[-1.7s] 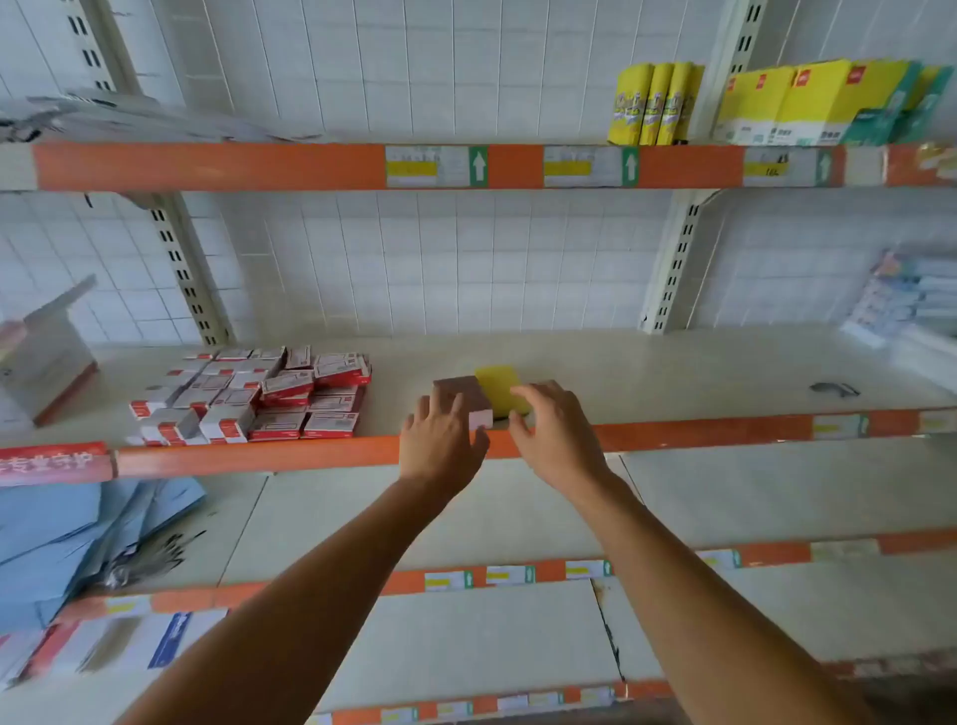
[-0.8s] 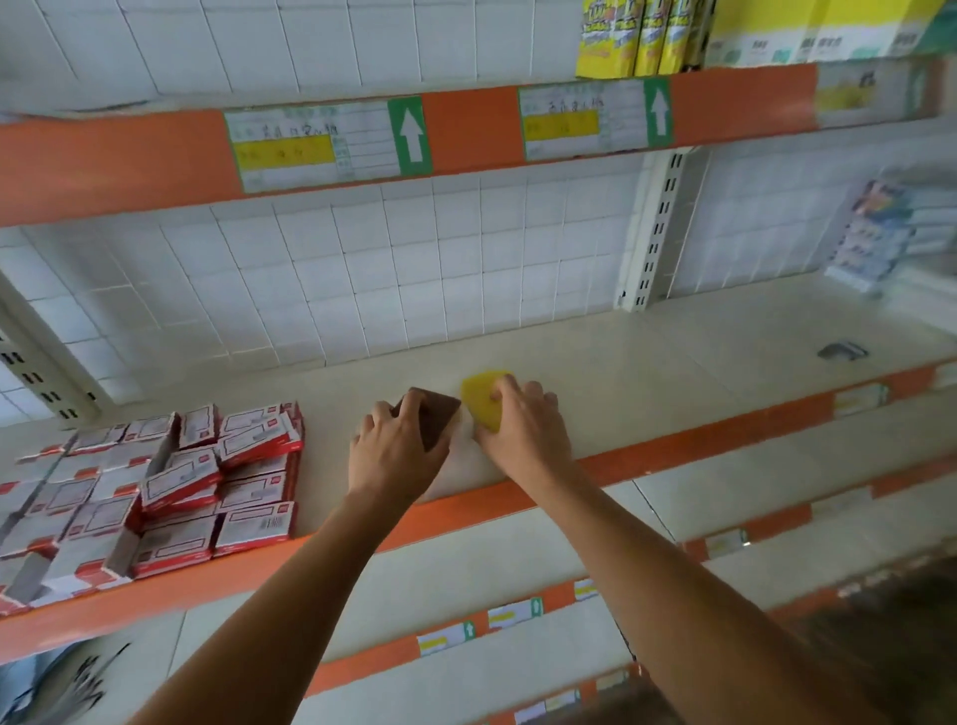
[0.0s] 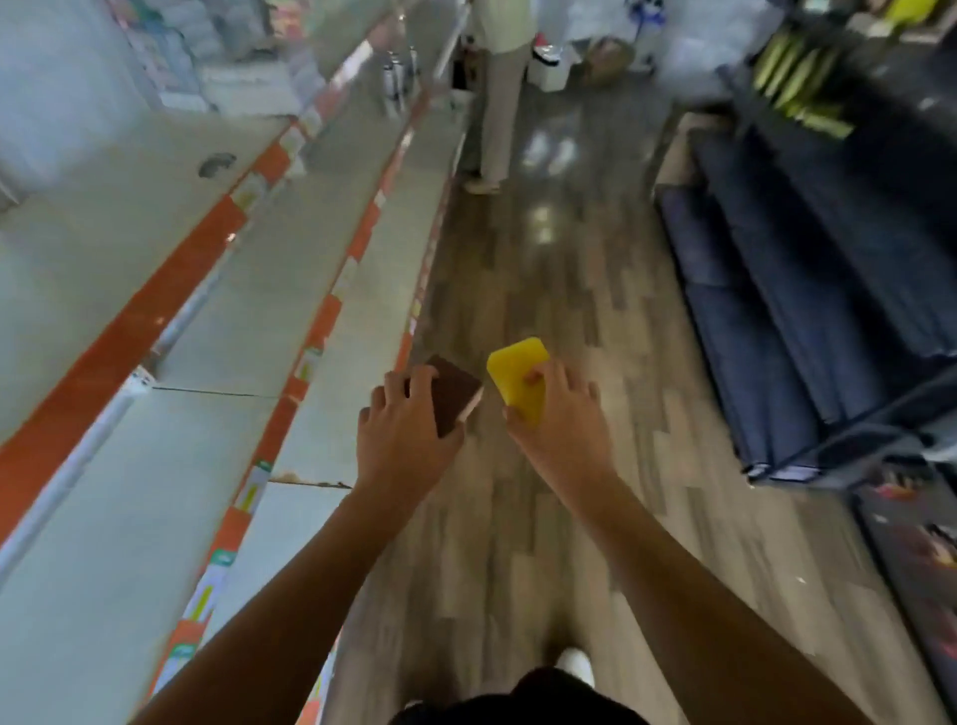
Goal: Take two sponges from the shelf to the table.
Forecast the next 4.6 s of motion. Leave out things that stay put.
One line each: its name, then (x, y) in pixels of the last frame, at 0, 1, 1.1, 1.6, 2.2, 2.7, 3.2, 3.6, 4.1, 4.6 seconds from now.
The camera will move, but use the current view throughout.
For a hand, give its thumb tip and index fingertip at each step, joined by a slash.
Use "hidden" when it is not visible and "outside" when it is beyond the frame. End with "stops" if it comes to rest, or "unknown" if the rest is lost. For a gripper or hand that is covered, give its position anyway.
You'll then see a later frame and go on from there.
pink sponge with brown scouring side: (450, 395) (644, 326) (640, 307) (630, 240) (651, 162) (639, 129) (643, 100) (655, 75) (673, 61) (735, 67)
yellow sponge: (519, 375) (711, 325) (703, 303) (685, 224) (693, 150) (679, 108) (680, 83) (690, 57) (705, 42) (763, 55)
left hand: (461, 424)/(431, 373) (649, 349)/(629, 310) (646, 325)/(626, 290) (634, 254)/(619, 225) (657, 173)/(643, 151) (645, 134)/(632, 121) (652, 100)/(638, 93) (662, 76)/(651, 65) (678, 61)/(672, 51) (726, 69)/(737, 58)
right hand: (509, 410)/(533, 376) (694, 350)/(715, 331) (686, 327)/(709, 309) (670, 244)/(690, 232) (681, 170)/(696, 160) (667, 122)/(682, 118) (671, 98)/(683, 91) (682, 71)/(692, 67) (696, 53)/(707, 51) (750, 64)/(767, 63)

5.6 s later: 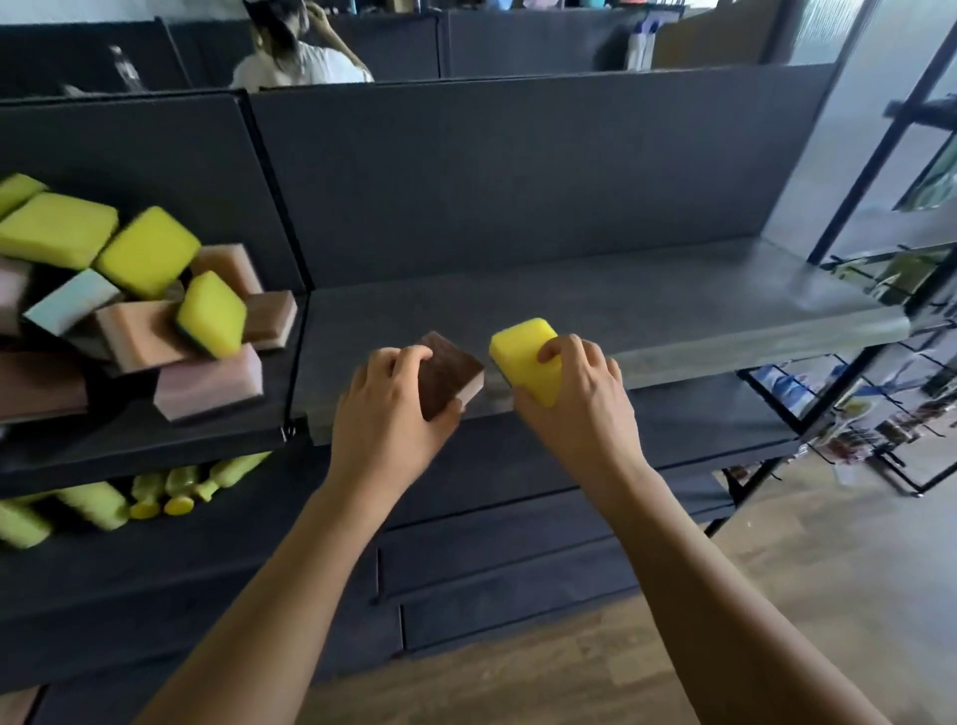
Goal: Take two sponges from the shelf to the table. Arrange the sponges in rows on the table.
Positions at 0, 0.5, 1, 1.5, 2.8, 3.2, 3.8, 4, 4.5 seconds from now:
pink sponge with brown scouring side: (447, 377) (426, 316) (447, 320) (428, 321) (428, 321) (428, 321) (424, 317) (436, 316) (487, 304)
yellow sponge: (526, 357) (498, 303) (507, 305) (557, 292) (555, 264) (549, 255) (560, 253) stops
left hand: (457, 403)/(424, 353) (436, 326)/(406, 300) (462, 328)/(447, 280) (555, 310)/(532, 264) (554, 291)/(539, 267) (548, 283)/(532, 259) (445, 329)/(392, 295) (445, 336)/(411, 300) (494, 321)/(473, 278)
right hand: (520, 390)/(547, 355) (493, 325)/(515, 299) (507, 331)/(518, 301) (570, 312)/(559, 279) (566, 273)/(555, 252) (551, 270)/(542, 241) (453, 294)/(442, 275) (454, 311)/(437, 271) (493, 305)/(481, 273)

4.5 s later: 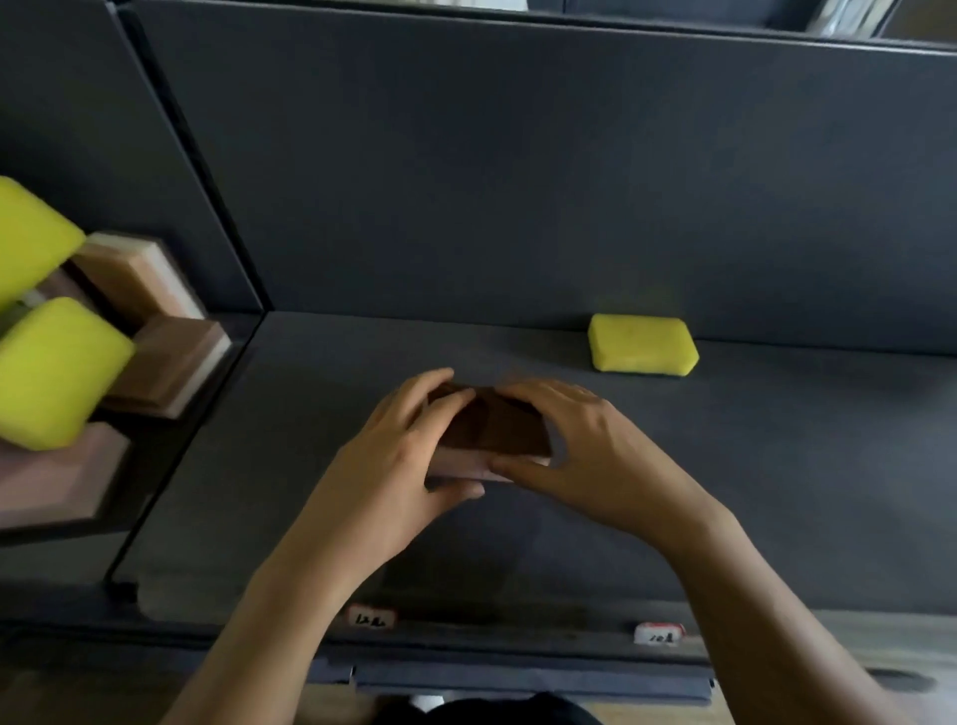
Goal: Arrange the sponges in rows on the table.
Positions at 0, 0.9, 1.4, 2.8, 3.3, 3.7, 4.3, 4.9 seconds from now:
pink sponge with brown scouring side: (487, 435) (520, 440) (532, 436) (555, 362) (557, 336) (587, 338) stops
left hand: (485, 485)/(473, 390) (506, 495)/(491, 376) (520, 492)/(527, 389) (561, 373)/(575, 341) (566, 350)/(583, 321) (605, 351)/(621, 322) (586, 376)/(578, 324) (219, 504)/(184, 463)
right hand: (489, 461)/(489, 388) (531, 495)/(546, 385) (552, 497)/(566, 373) (639, 358)/(611, 332) (638, 358)/(614, 332) (667, 361)/(646, 336) (625, 368)/(617, 323) (254, 463)/(242, 393)

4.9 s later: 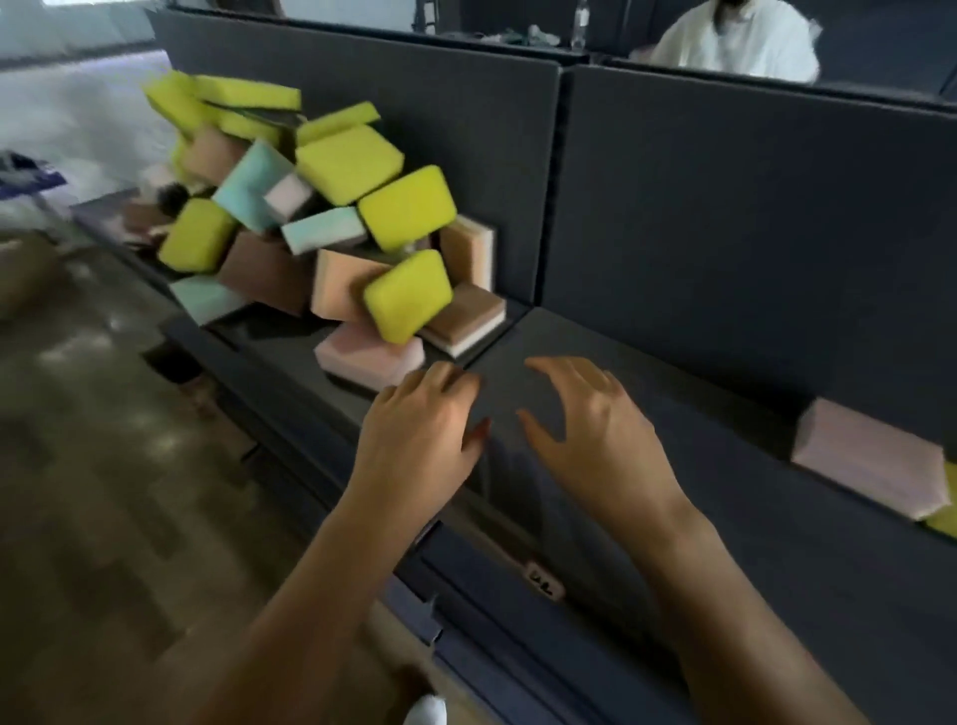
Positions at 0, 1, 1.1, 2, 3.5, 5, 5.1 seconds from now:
yellow sponge: (407, 294) (450, 300) (448, 295) (408, 263) (593, 397) (597, 406) (597, 406)
orange sponge: (347, 286) (347, 286) (347, 286) (446, 291) (724, 461) (773, 440) (774, 439)
left hand: (480, 429)/(472, 390) (402, 335)/(409, 272) (398, 328)/(404, 265) (349, 277)/(334, 212) (675, 476)/(718, 383) (758, 452)/(813, 402) (770, 453)/(820, 424)
right hand: (522, 412)/(533, 358) (449, 335)/(465, 295) (446, 333)/(460, 292) (418, 324)/(458, 245) (703, 511)/(777, 412) (835, 499)/(847, 430) (834, 497)/(848, 428)

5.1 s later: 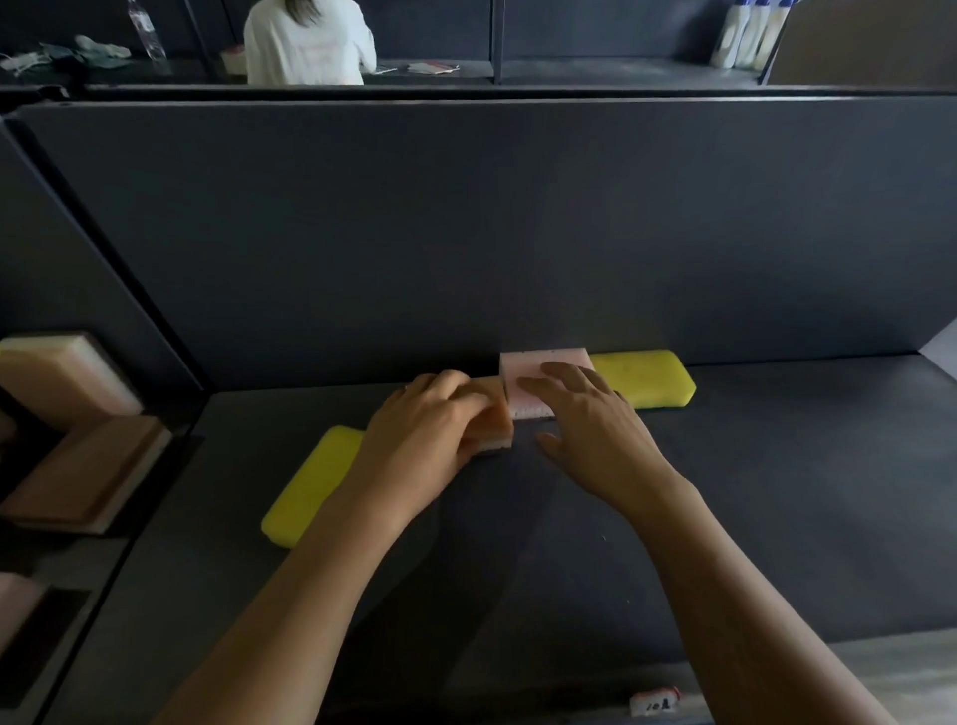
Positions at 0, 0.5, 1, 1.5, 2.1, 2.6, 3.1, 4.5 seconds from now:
yellow sponge: (314, 484) (314, 484) (314, 484) (350, 473) (344, 514) (445, 478) (651, 419) (713, 383)
orange sponge: (478, 414) (463, 382) (461, 384) (453, 387) stops
left hand: (479, 431)/(499, 384) (469, 399)/(503, 365) (471, 403)/(493, 358) (379, 519)/(322, 428) (324, 571)/(307, 453) (436, 522)/(418, 422) (628, 452)/(612, 357) (671, 412)/(666, 375)
right hand: (539, 433)/(522, 371) (533, 433)/(517, 367) (518, 432)/(513, 366) (382, 472)/(384, 395) (343, 553)/(323, 453) (444, 529)/(428, 443) (667, 458)/(652, 387) (737, 401)/(715, 352)

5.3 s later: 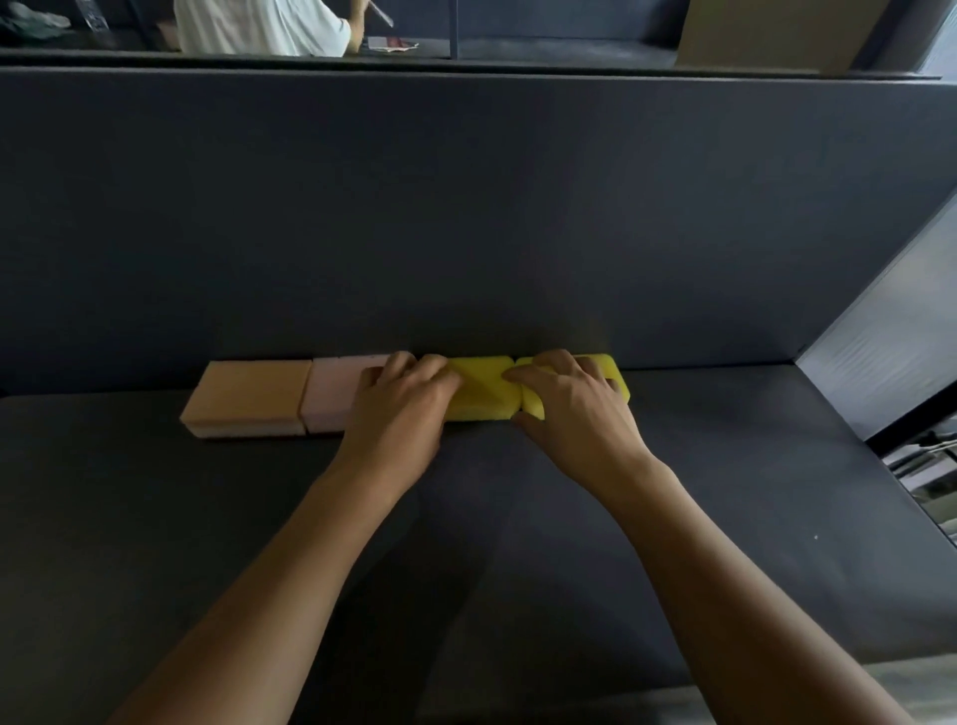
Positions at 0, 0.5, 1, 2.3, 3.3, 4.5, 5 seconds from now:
pink sponge with white layer: outside outside outside outside (92, 562) (135, 569) (135, 569)
brown sponge with white layer: outside outside outside outside (155, 460) (138, 429) (147, 439)
left hand: (440, 405)/(464, 375) (458, 423)/(465, 377) (251, 472)/(244, 422) outside (66, 634)/(63, 535) (87, 494)/(63, 412) (97, 478)/(107, 407)
right hand: (511, 413)/(504, 365) (494, 430)/(499, 356) (298, 441)/(292, 383) outside (88, 541)/(105, 455) (87, 499)/(116, 402) (148, 468)/(122, 415)

